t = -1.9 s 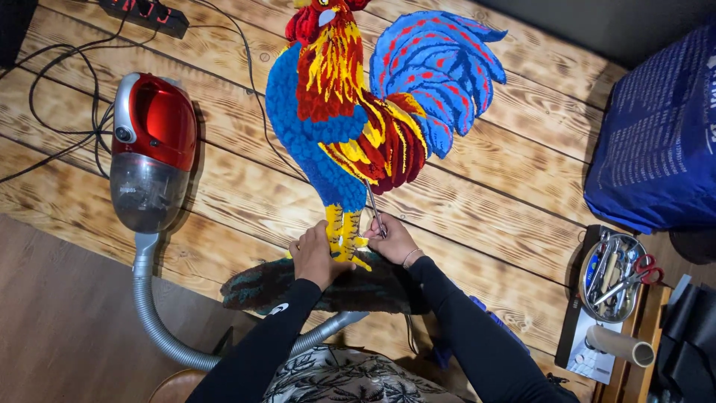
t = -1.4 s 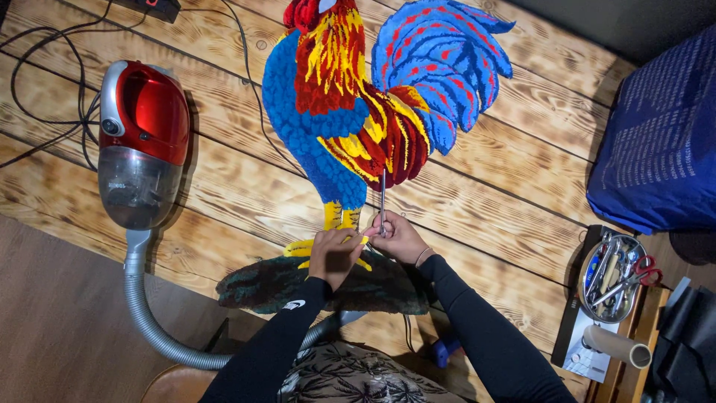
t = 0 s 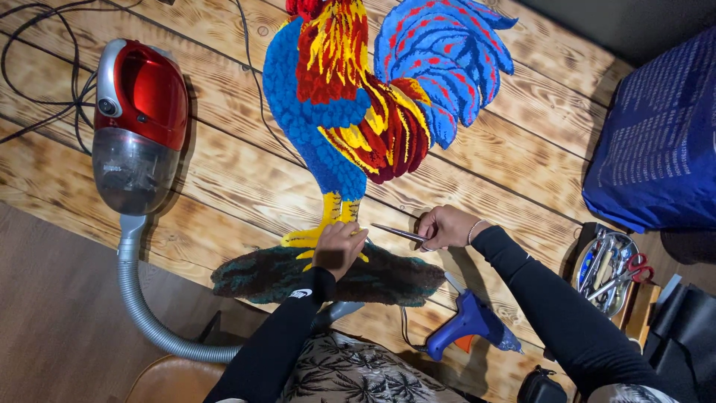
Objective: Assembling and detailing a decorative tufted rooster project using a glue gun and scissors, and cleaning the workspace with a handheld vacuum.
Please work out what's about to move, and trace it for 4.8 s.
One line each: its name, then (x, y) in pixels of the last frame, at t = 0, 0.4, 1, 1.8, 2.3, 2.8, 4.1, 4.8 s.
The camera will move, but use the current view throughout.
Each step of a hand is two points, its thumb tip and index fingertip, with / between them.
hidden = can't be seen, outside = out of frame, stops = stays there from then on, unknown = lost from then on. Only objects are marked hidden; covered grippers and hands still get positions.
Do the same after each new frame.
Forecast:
colorful tufted rooster: (357, 128) (354, 126) (360, 123) (372, 136) (419, 138) (440, 135) (434, 133) (438, 137)
long silver scissors: (402, 234) (399, 229) (418, 182) (460, 141) (513, 170) (456, 202) (389, 182) (413, 225)
left hand: (363, 241)/(365, 230) (362, 243)/(365, 233) (340, 210)/(316, 198) (346, 203)/(331, 214) (371, 159)/(352, 166) (400, 145)/(376, 149) (365, 203)/(345, 195) (365, 205)/(348, 198)
right hand: (422, 250)/(423, 245) (419, 247)/(422, 234) (420, 206)/(428, 205) (432, 151)/(442, 156) (476, 168)/(493, 178) (428, 210)/(435, 219) (381, 206)/(384, 200) (402, 250)/(413, 262)

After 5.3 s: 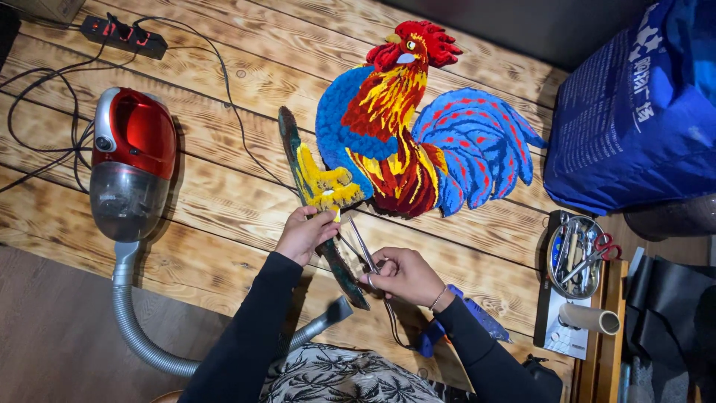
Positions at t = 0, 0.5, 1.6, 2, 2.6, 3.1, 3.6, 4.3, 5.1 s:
long silver scissors: (364, 249) (357, 250) (355, 247) (358, 247) (361, 247) (359, 248) (358, 248) (351, 242) (351, 242)
right hand: (364, 280)/(370, 274) (361, 283)/(364, 282) (356, 276)/(353, 282) (365, 274)/(358, 277) (365, 272)/(365, 281) (362, 276)/(360, 280) (360, 273)/(356, 280) (347, 276)/(351, 276) (350, 276)/(349, 278)

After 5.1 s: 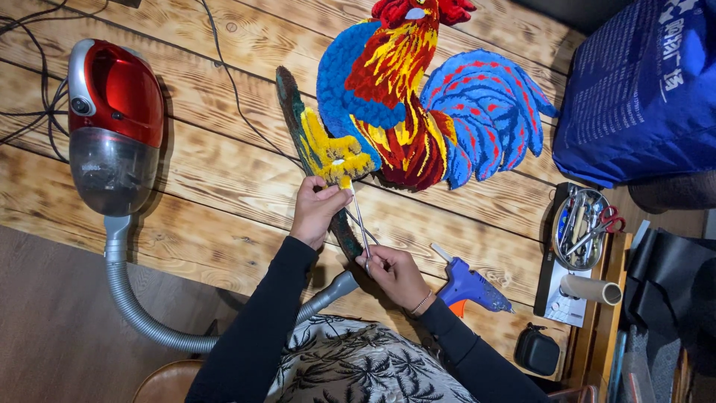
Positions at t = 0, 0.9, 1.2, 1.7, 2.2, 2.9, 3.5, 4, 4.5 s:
long silver scissors: (361, 227) (362, 226) (366, 229) (373, 232) (377, 227) (382, 223) (384, 225) (386, 226) (384, 232)
right hand: (362, 262)/(361, 264) (363, 260)/(366, 264) (375, 260)/(368, 262) (377, 260)/(378, 267) (383, 253)/(391, 263) (393, 249)/(395, 260) (394, 248)/(396, 260) (394, 252)/(394, 261) (392, 257)/(391, 265)

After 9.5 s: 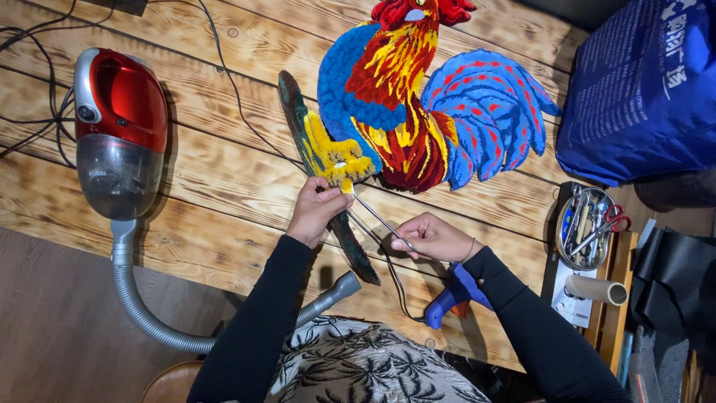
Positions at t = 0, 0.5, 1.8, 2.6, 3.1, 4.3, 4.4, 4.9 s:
long silver scissors: (384, 222) (382, 224) (382, 222) (375, 226) stops
right hand: (395, 246)/(393, 254) (392, 249)/(393, 257) (393, 242)/(394, 254) (383, 255)/(381, 258) (384, 252)/(378, 254) (378, 254)/(373, 256) stops

